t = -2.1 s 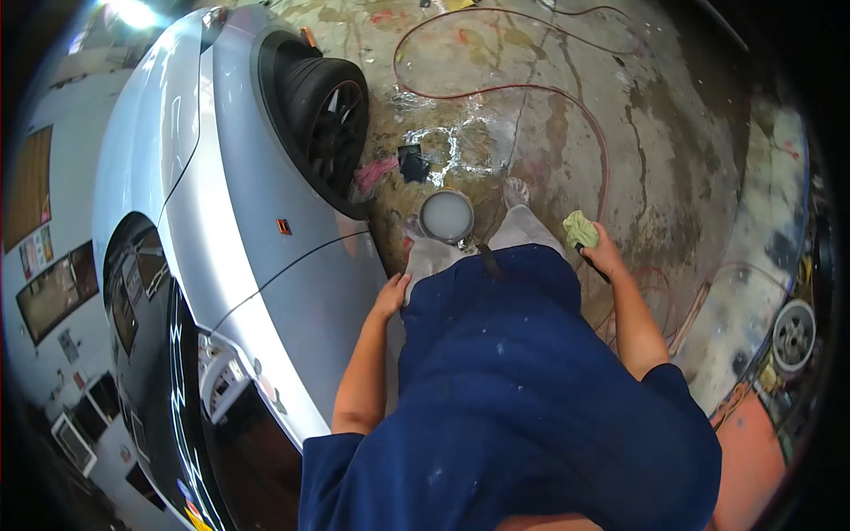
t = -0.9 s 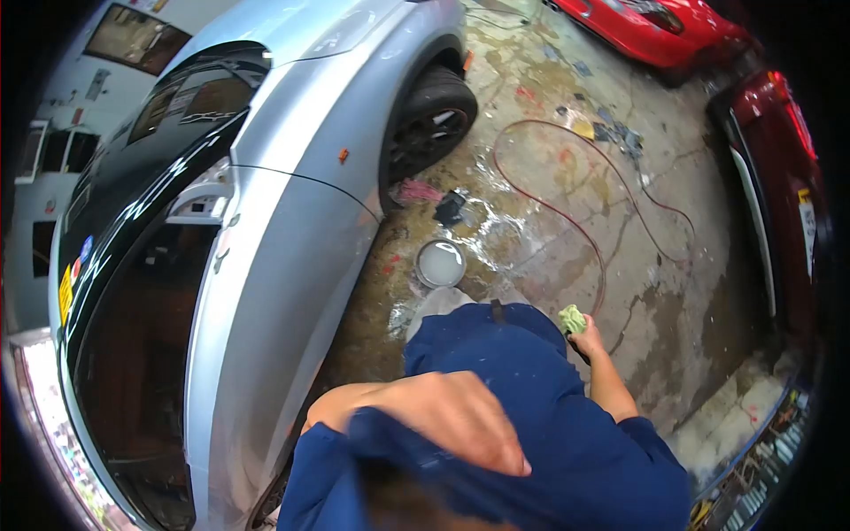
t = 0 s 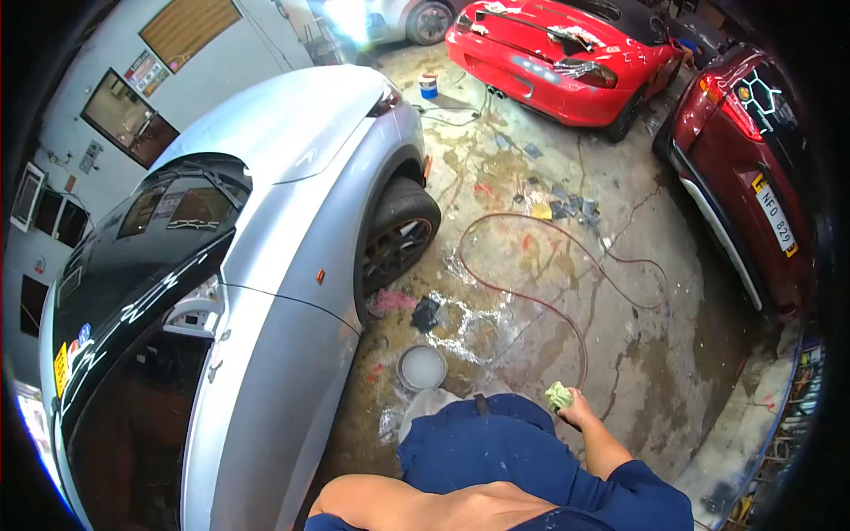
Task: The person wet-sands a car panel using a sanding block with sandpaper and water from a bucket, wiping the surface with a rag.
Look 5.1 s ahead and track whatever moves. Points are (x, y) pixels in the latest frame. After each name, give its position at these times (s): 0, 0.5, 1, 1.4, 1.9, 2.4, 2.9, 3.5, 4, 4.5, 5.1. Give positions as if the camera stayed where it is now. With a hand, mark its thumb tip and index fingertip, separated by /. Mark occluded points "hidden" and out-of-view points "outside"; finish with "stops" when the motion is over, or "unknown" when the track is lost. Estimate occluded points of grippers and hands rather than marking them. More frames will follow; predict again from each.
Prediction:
light green rag: (558, 397) (537, 364) (397, 384) (397, 375) (420, 365) (412, 367) (404, 368) (404, 368) (404, 368) (404, 368) (413, 360)
black sanding block: (568, 421) (550, 385) (429, 404) (419, 394) (422, 384) (424, 377) (404, 352) (398, 345) (390, 349) (390, 350) (400, 339)
dark sandpaper sheet: (568, 421) (550, 385) (429, 404) (419, 394) (411, 375) (405, 360) (400, 348) (385, 351) (386, 354) (387, 353) (398, 335)
left hand: outside (415, 406)/(417, 397) (395, 467)/(400, 472) (399, 466)/(409, 475) (414, 361)/(412, 360) (416, 356)/(414, 356) (403, 357)/(394, 346) (381, 354)/(382, 352) (385, 354)/(386, 352) (386, 355)/(387, 349) (415, 368)/(413, 354)
right hand: (559, 412)/(567, 387) (540, 378)/(546, 353) (413, 401)/(410, 370) (401, 384)/(410, 368) (417, 376)/(424, 363) (413, 377)/(414, 372) (400, 339)/(401, 344) (395, 347)/(396, 338) (390, 352)/(393, 345) (391, 352)/(391, 341) (396, 337)/(398, 333)

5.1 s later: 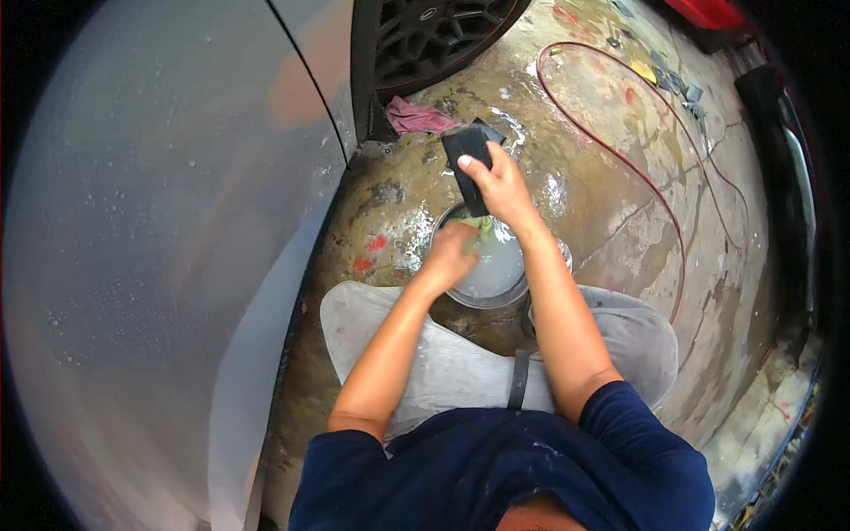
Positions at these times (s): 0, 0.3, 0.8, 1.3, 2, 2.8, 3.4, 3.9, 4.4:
light green rag: (474, 232) (476, 241) (472, 213) (488, 190) hidden outside outside outside outside
black sanding block: (470, 166) (488, 139) (513, 149) (508, 146) (420, 91) (372, 38) (373, 29) outside (366, 52)
dark sandpaper sheet: (466, 154) (485, 126) (512, 142) (508, 142) (416, 84) (367, 31) (370, 22) outside (364, 45)
left hand: (474, 252)/(473, 219) (468, 253)/(468, 237) (423, 190)/(457, 183) (486, 182)/(482, 173) unknown
right hand: (461, 158)/(462, 151) (484, 133)/(484, 125) (511, 151)/(516, 149) (506, 155)/(515, 156) (416, 103)/(429, 94) (359, 53)/(389, 41) (359, 37)/(387, 28) (356, 2)/outside (351, 58)/(376, 44)

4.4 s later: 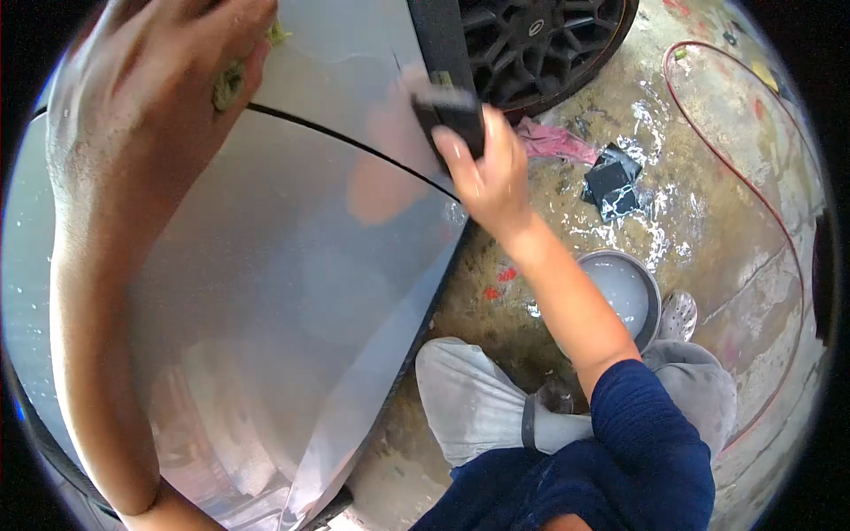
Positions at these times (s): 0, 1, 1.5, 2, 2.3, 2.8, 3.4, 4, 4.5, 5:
light green rag: (234, 73) (257, 59) (257, 53) (256, 46) (254, 47) (257, 51) (251, 34) (253, 21) (242, 13) (231, 21)
black sanding block: (450, 122) (444, 92) (464, 144) (445, 105) (454, 136) (436, 60) (455, 129) (444, 71) (449, 111) (448, 113)
dark sandpaper sheet: (446, 113) (438, 83) (457, 136) (437, 95) (446, 128) (429, 50) (448, 121) (436, 62) (442, 103) (441, 104)
left hand: (223, 42)/(231, 17) (244, 58)/(252, 40) (254, 63)/(265, 45) (249, 60)/(256, 38) (242, 63)/(256, 43) (245, 68)/(267, 42) (235, 71)/(276, 28) (258, 16)/outside (230, 30)/(262, 3) (248, 37)/(241, 13)
right hand: (434, 133)/(460, 109) (434, 120)/(467, 97) (452, 157)/(479, 136) (437, 130)/(467, 107) (444, 155)/(472, 133) (431, 88)/(464, 75) (444, 147)/(474, 125) (436, 99)/(469, 86) (441, 134)/(470, 115) (441, 134)/(469, 118)

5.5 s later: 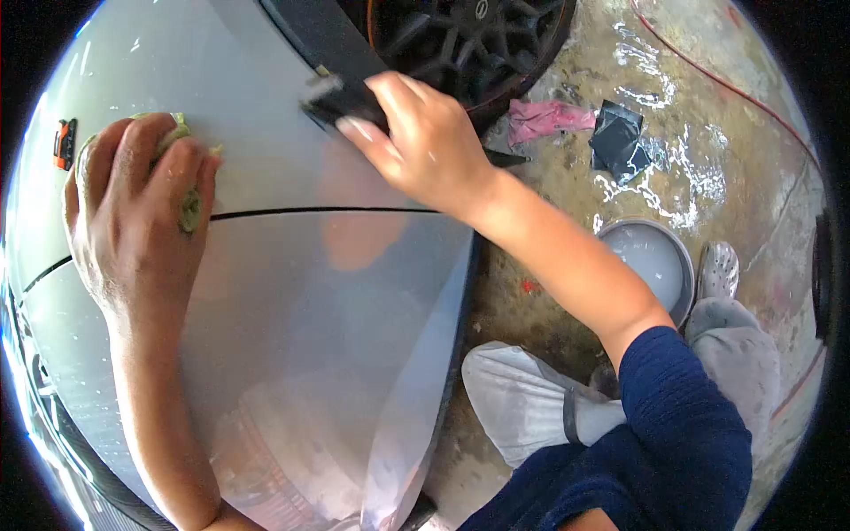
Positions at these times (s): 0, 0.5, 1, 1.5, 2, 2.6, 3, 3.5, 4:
light green rag: (178, 157) (183, 164) (185, 167) (193, 162) stops
black sanding block: (341, 105) (472, 151) (356, 114) (376, 134) (415, 159) (342, 89) (330, 101) (367, 142) (392, 153)
dark sandpaper sheet: (332, 100) (464, 144) (343, 108) (366, 128) (406, 154) (332, 84) (319, 95) (357, 137) (383, 147)
left hand: (193, 163)/(179, 154) (198, 165)/(190, 157) (201, 167)/(193, 159) (203, 166)/(198, 154) (205, 166)/(194, 160) (208, 163)/(198, 159) (202, 167)/(194, 158) (203, 179)/(204, 156) (205, 186)/(208, 159)
right hand: (351, 132)/(374, 105) (466, 174)/(485, 148) (362, 146)/(384, 115) (378, 160)/(399, 131) (407, 176)/(424, 150) (350, 126)/(374, 98) (337, 135)/(361, 104) (367, 165)/(387, 136) (381, 168)/(400, 138)

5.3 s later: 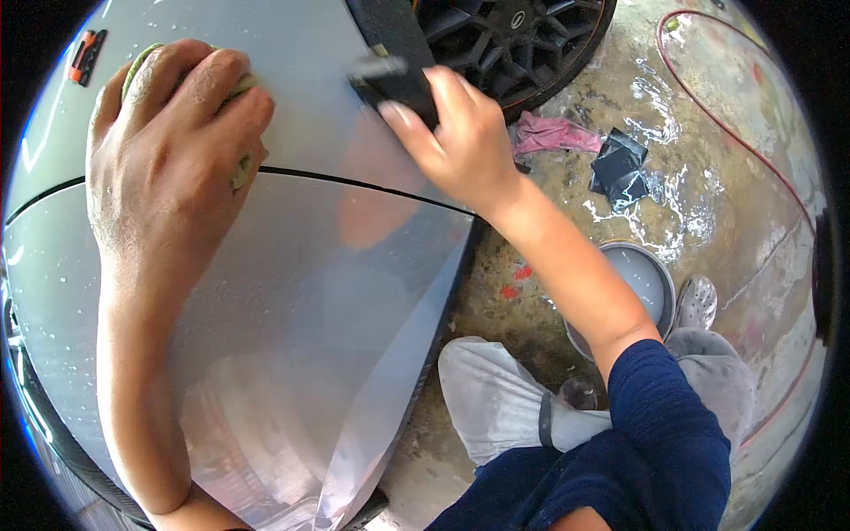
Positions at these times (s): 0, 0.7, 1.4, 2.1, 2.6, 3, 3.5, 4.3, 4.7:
light green rag: (223, 104) (225, 105) (192, 83) (205, 91) (403, 176) (568, 303) (609, 296) stops
black sanding block: (394, 88) (436, 154) (431, 136) (505, 139) (592, 142) (622, 129) (592, 99) (623, 146) (636, 158)
dark sandpaper sheet: (384, 80) (429, 147) (421, 129) (503, 130) (581, 154) (609, 142) (580, 96) (607, 142) (620, 154)
left hand: (224, 136)/(242, 99) (227, 138)/(242, 104) (187, 127)/(222, 71) (210, 83)/(233, 39) (454, 195)/(459, 186) (614, 326)/(615, 305) (452, 199)/(430, 129) (431, 196)/(394, 116) (455, 247)/(437, 184)
right hand: (386, 117)/(416, 88) (426, 170)/(450, 149) (425, 157)/(449, 128) (493, 149)/(513, 150) (585, 129)/(591, 144) (617, 115)/(617, 130) (648, 63)/(625, 72) (673, 112)/(657, 107) (685, 121)/(671, 119)

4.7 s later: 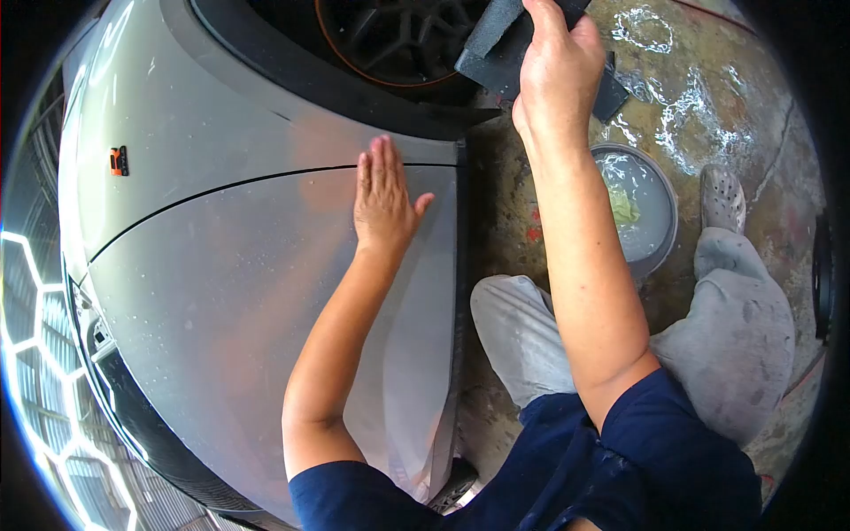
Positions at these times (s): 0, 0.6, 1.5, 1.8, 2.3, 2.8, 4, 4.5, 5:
black sanding block: (511, 44) (519, 35) (519, 63) (520, 71) (511, 108) (567, 161) (553, 95) (509, 158) (503, 156)
dark sandpaper sheet: (493, 49) (502, 42) (513, 83) (517, 83) (509, 113) (580, 169) (504, 152) (501, 150) (486, 152)
left hand: (434, 198)/(396, 148) (349, 180)/(308, 131) (588, 266)/(590, 240) (630, 243)/(627, 231) (572, 186)/(560, 176) (565, 175)/(564, 165) (487, 172)/(499, 145) (495, 170)/(502, 134) (488, 175)/(504, 137)
right hand: outside outside (508, 44)/(512, 51) (510, 57)/(515, 61) (497, 105)/(505, 100) (549, 170)/(559, 149) (528, 91)/(528, 61) (529, 184)/(486, 124) (521, 187)/(471, 132)

